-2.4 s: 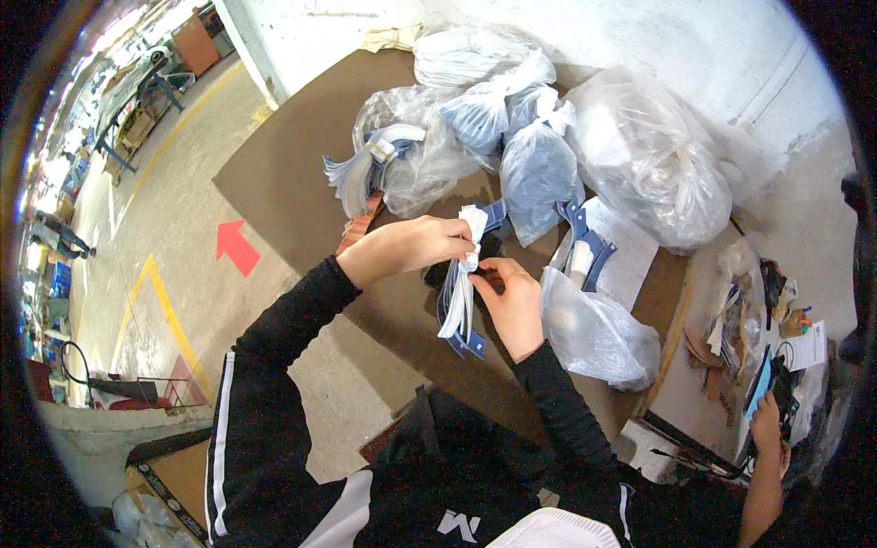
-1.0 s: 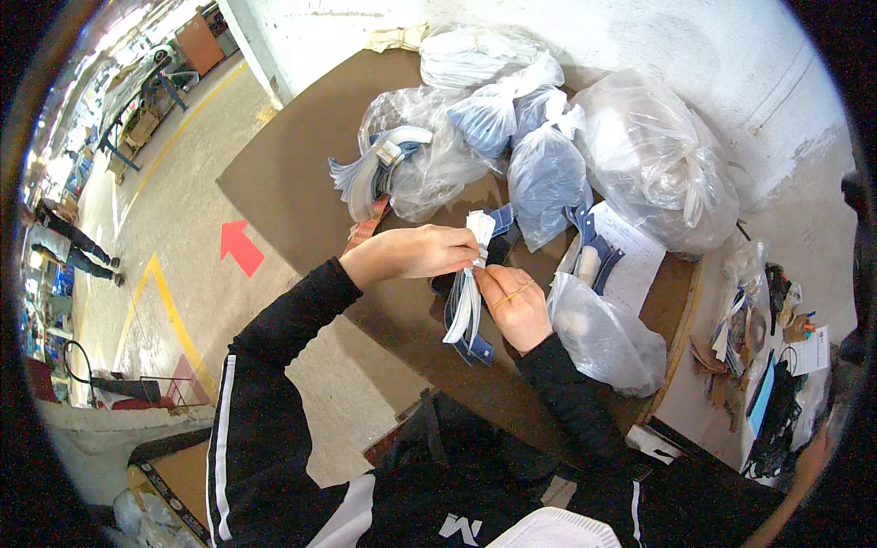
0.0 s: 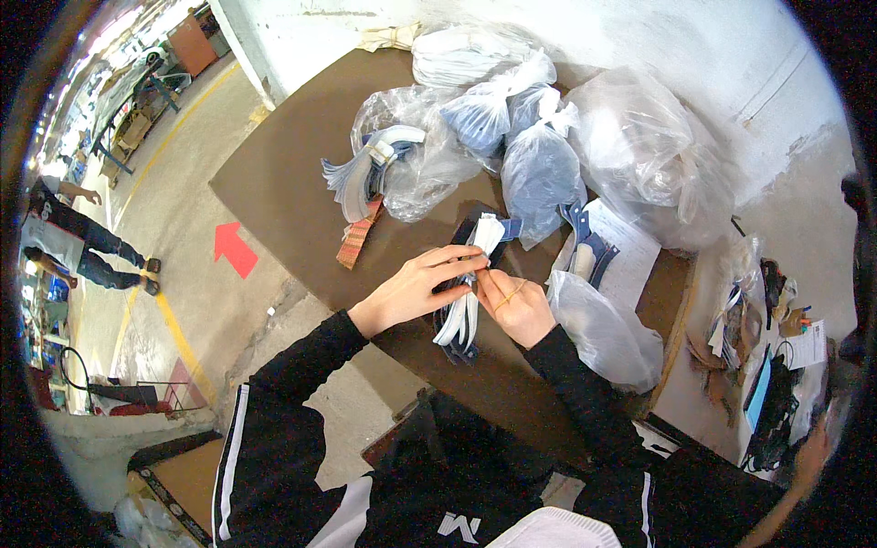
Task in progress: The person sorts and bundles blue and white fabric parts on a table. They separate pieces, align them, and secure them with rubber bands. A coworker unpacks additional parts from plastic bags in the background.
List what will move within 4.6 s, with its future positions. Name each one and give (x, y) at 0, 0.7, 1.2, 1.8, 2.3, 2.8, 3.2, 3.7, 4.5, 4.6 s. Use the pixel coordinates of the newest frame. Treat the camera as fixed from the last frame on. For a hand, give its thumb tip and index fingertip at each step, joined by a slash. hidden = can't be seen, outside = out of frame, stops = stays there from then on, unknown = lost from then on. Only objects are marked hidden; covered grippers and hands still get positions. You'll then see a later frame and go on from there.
banded bundle of curved grey and blue pieces: (370, 162) (370, 162) (370, 162) (370, 162) (370, 162) (370, 162) (384, 149) (479, 250) (497, 247) (495, 246)
small translucent plastic bag of parts: (604, 336) (604, 336) (645, 387) (700, 385) (678, 376) (679, 395) (680, 374) stops
small stack of blue fabric tabs: hidden (658, 308) (654, 446) (736, 361) hidden hidden hidden hidden hidden hidden
left hand: (464, 291)/(483, 262) (493, 309)/(505, 289) (671, 359)/(687, 339) (734, 336)/(745, 336) (738, 351)/(784, 328) (481, 189)/(477, 142) (378, 169)/(364, 147) (475, 287)/(488, 252) (491, 257)/(497, 236) (498, 254)/(501, 238)
right hand: (483, 290)/(485, 275) (673, 314)/(665, 316) (657, 441)/(654, 428) (744, 376)/(751, 363) (718, 356)/(719, 357) (750, 354)/(756, 344) (502, 249)/(502, 222) (488, 294)/(500, 255) (509, 269)/(514, 251) (512, 268)/(518, 250)

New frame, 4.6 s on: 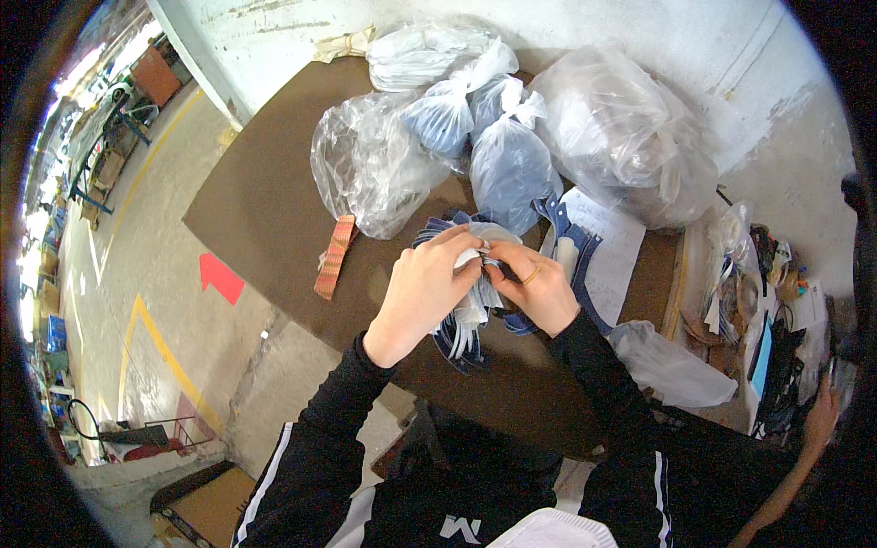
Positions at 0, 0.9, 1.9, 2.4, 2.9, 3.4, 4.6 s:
banded bundle of curved grey and blue pieces: (470, 253) (472, 252) (279, 230) (280, 239) stops
small translucent plastic bag of parts: (666, 366) (666, 366) (666, 366) (690, 353) (722, 401) (699, 385) (564, 365)
small stack of whitish fabric tabs: hidden (489, 270) (707, 410) hidden hidden hidden hidden
left hand: (474, 261)/(476, 244) (472, 263)/(474, 241) (265, 218)/(258, 193) (652, 343)/(675, 317) (740, 360)/(743, 348) (696, 406)/(721, 328) (567, 303)/(580, 318)
right hand: (492, 272)/(495, 254) (500, 291)/(503, 284) (718, 417)/(712, 412) (675, 351)/(683, 332) (734, 417)/(749, 401) (727, 361)/(728, 345) (643, 351)/(639, 339)

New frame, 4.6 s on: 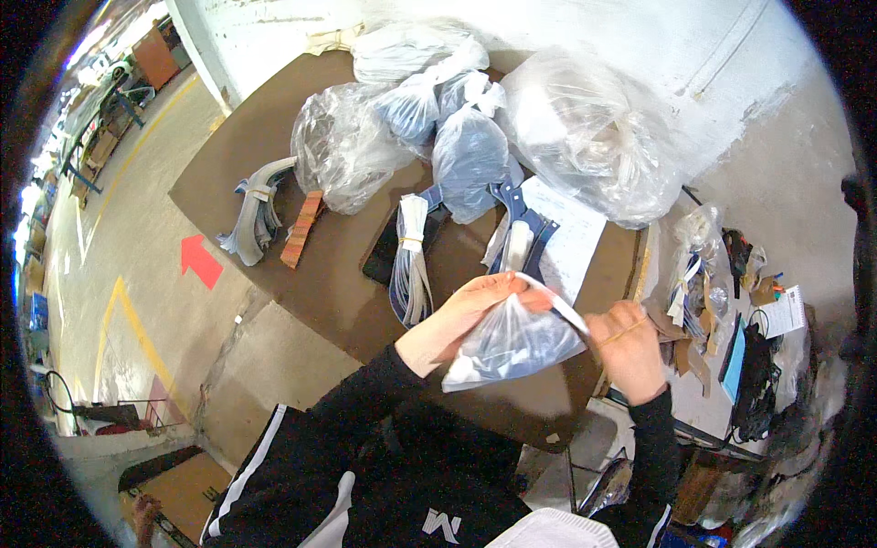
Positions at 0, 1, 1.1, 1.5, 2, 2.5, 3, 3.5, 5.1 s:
small translucent plastic bag of parts: (514, 342) (545, 329) (543, 331) (533, 345) (553, 333) (548, 343) (391, 182) (310, 144) (310, 144)
bunch of curved blue fabric pieces: (519, 238) (519, 238) (519, 238) (519, 238) (519, 238) (519, 238) (519, 238) (516, 254) (466, 206)
long narrow blue fabric strips: hidden hidden hidden hidden hidden hidden hidden (531, 268) (581, 256)
short rounded blue and white fabric pieces: hidden hidden hidden hidden hidden hidden hidden (518, 247) (448, 195)
left hand: (514, 275)/(529, 294) (557, 307)/(556, 329) (558, 311)/(555, 331) (553, 318)/(547, 317) (569, 324)/(564, 320) (552, 347)/(555, 321) (388, 164)/(394, 136) (523, 248)/(496, 242) (479, 205)/(488, 197)
right hand: (598, 335)/(594, 323) (563, 324)/(564, 314) (567, 318)/(571, 311) (542, 333)/(545, 311) (573, 312)/(582, 299) (593, 333)/(597, 331) (658, 351)/(661, 344) (549, 266)/(555, 260) (570, 252)/(577, 241)

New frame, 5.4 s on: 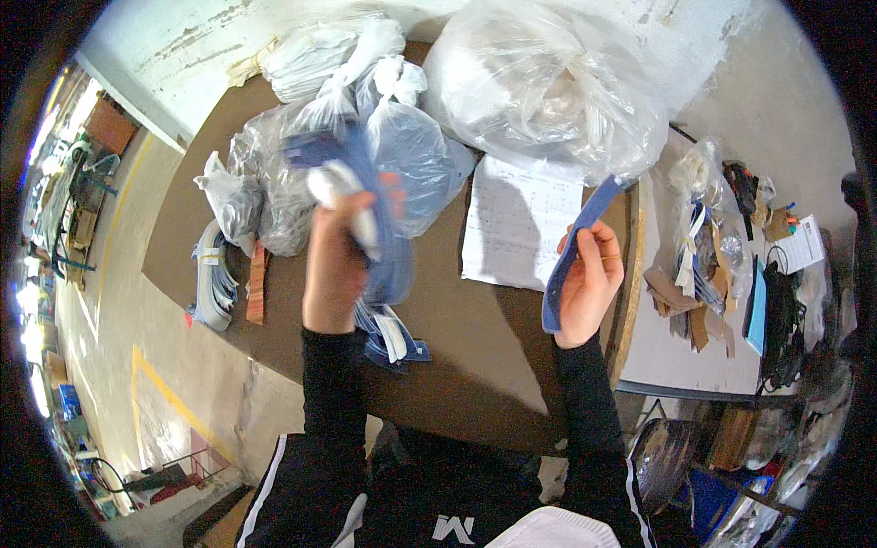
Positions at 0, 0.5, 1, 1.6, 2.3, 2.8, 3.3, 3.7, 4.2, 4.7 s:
bunch of curved blue fabric pieces: (360, 212) (468, 247) (468, 246) (392, 242) (455, 264) (453, 247) (446, 236) (457, 241) (452, 238) (455, 232)
long narrow blue fabric strips: (571, 252) (505, 262) (504, 260) (498, 269) (505, 288) (514, 310) stops
small white paper slip: hidden hidden hidden hidden (488, 251) (540, 219) stops
short rounded blue and white fabric pieces: (347, 203) (471, 250) (469, 248) (460, 256) (449, 266) (450, 244) (451, 232) (482, 219) (513, 230) (483, 232)
left hand: (372, 197)/(385, 177) (481, 248)/(486, 231) (483, 244)/(491, 229) (379, 219)/(400, 193) (459, 250)/(487, 232) (458, 226)/(480, 218) (446, 214)/(470, 211) (477, 248)/(489, 228) (476, 237)/(481, 219) (477, 239)/(484, 225)
right hand: (582, 233)/(586, 223) (509, 247)/(517, 235) (503, 250)/(500, 241) (501, 258)/(509, 237) (481, 267)/(495, 239) (553, 205)/(557, 194) (493, 256)/(499, 231) (495, 254)/(502, 230) (524, 241)/(519, 232) (490, 254)/(502, 233)

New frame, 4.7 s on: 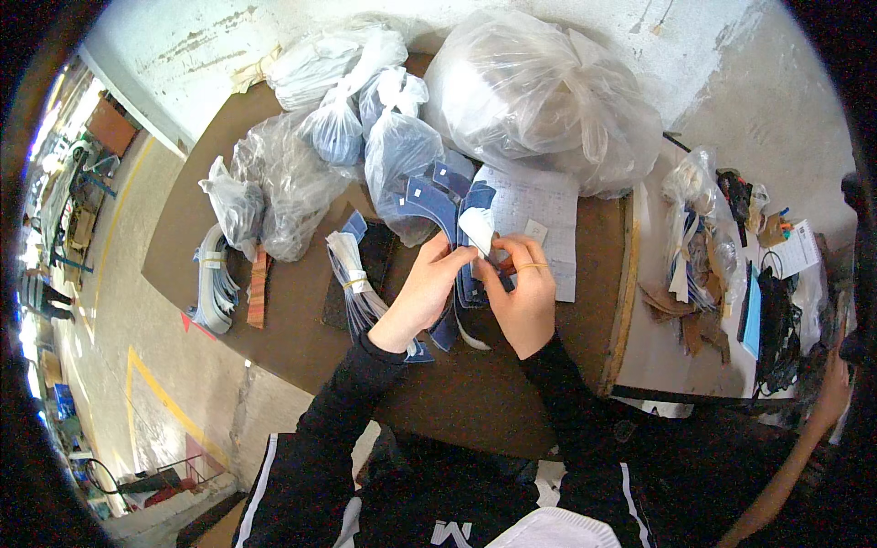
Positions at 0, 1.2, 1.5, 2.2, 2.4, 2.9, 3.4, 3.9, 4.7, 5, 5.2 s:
bunch of curved blue fabric pieces: (454, 240) (457, 245) (454, 241) (452, 237) (461, 246) (468, 255) stops
short rounded blue and white fabric pieces: (481, 240) (500, 243) (498, 246) (517, 243) (509, 247) (591, 266) (574, 266) (585, 279) stops
medium wide blue fabric pieces: hidden hidden hidden (460, 244) (470, 256) (473, 252) (483, 255) (516, 270) (517, 278) (534, 277) (510, 286)
left hand: (475, 247)/(482, 234) (484, 254)/(484, 234) (481, 251)/(480, 231) (478, 250)/(477, 229) (484, 257)/(488, 239) (464, 237)/(488, 229) (483, 253)/(496, 238) (494, 265)/(499, 250) (491, 267)/(501, 252) (484, 257)/(501, 240) (462, 232)/(494, 236)
right hand: (488, 262)/(499, 241) (509, 252)/(514, 239) (507, 252)/(508, 247) (514, 251)/(510, 237) (512, 252)/(507, 237) (606, 279)/(606, 263) (581, 264)/(592, 244) (519, 259)/(520, 266) (529, 261)/(525, 248) (538, 257)/(534, 251) (517, 273)/(511, 255)

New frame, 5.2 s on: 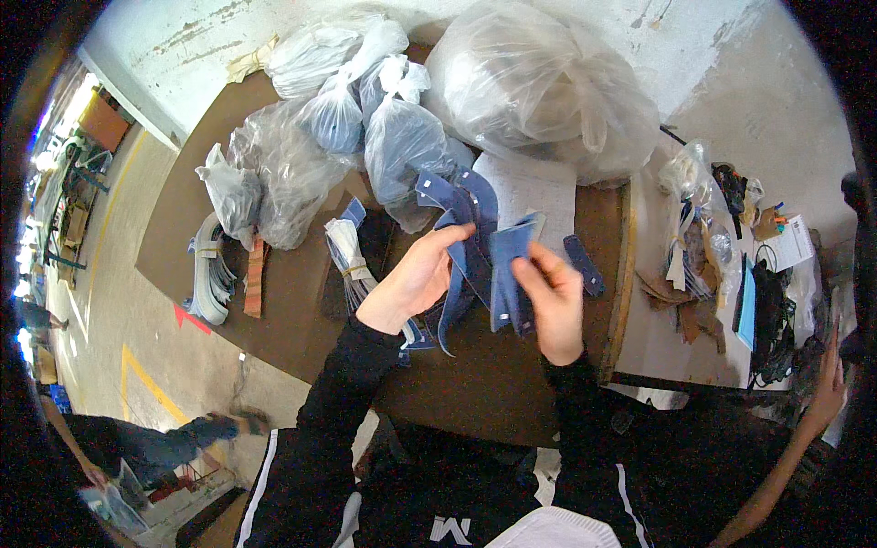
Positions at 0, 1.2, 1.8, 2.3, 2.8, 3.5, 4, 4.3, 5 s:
bunch of curved blue fabric pieces: (466, 244) (454, 254) (471, 244) (472, 247) (413, 226) (414, 230) (468, 236) (480, 240) (465, 249)
long narrow blue fabric strips: (519, 292) (519, 292) (519, 292) (519, 292) (519, 292) (524, 247) (479, 254) (509, 253) (482, 257)
medium wide blue fabric pieces: (511, 271) (605, 236) (597, 241) stops
left hand: (462, 218)/(494, 223) (446, 208)/(473, 201) (475, 231)/(490, 219) (472, 221)/(489, 215) (387, 179)/(410, 174) (391, 178)/(419, 184) (463, 220)/(490, 219) (475, 224)/(498, 224) (464, 221)/(484, 228)
right hand: (518, 259)/(511, 241) (604, 230)/(604, 209) (505, 237)/(513, 217) (499, 244)/(496, 237) (509, 249)/(523, 235) (521, 247)/(513, 243) (490, 263)/(490, 229) (484, 260)/(490, 235) (578, 268)/(588, 255)

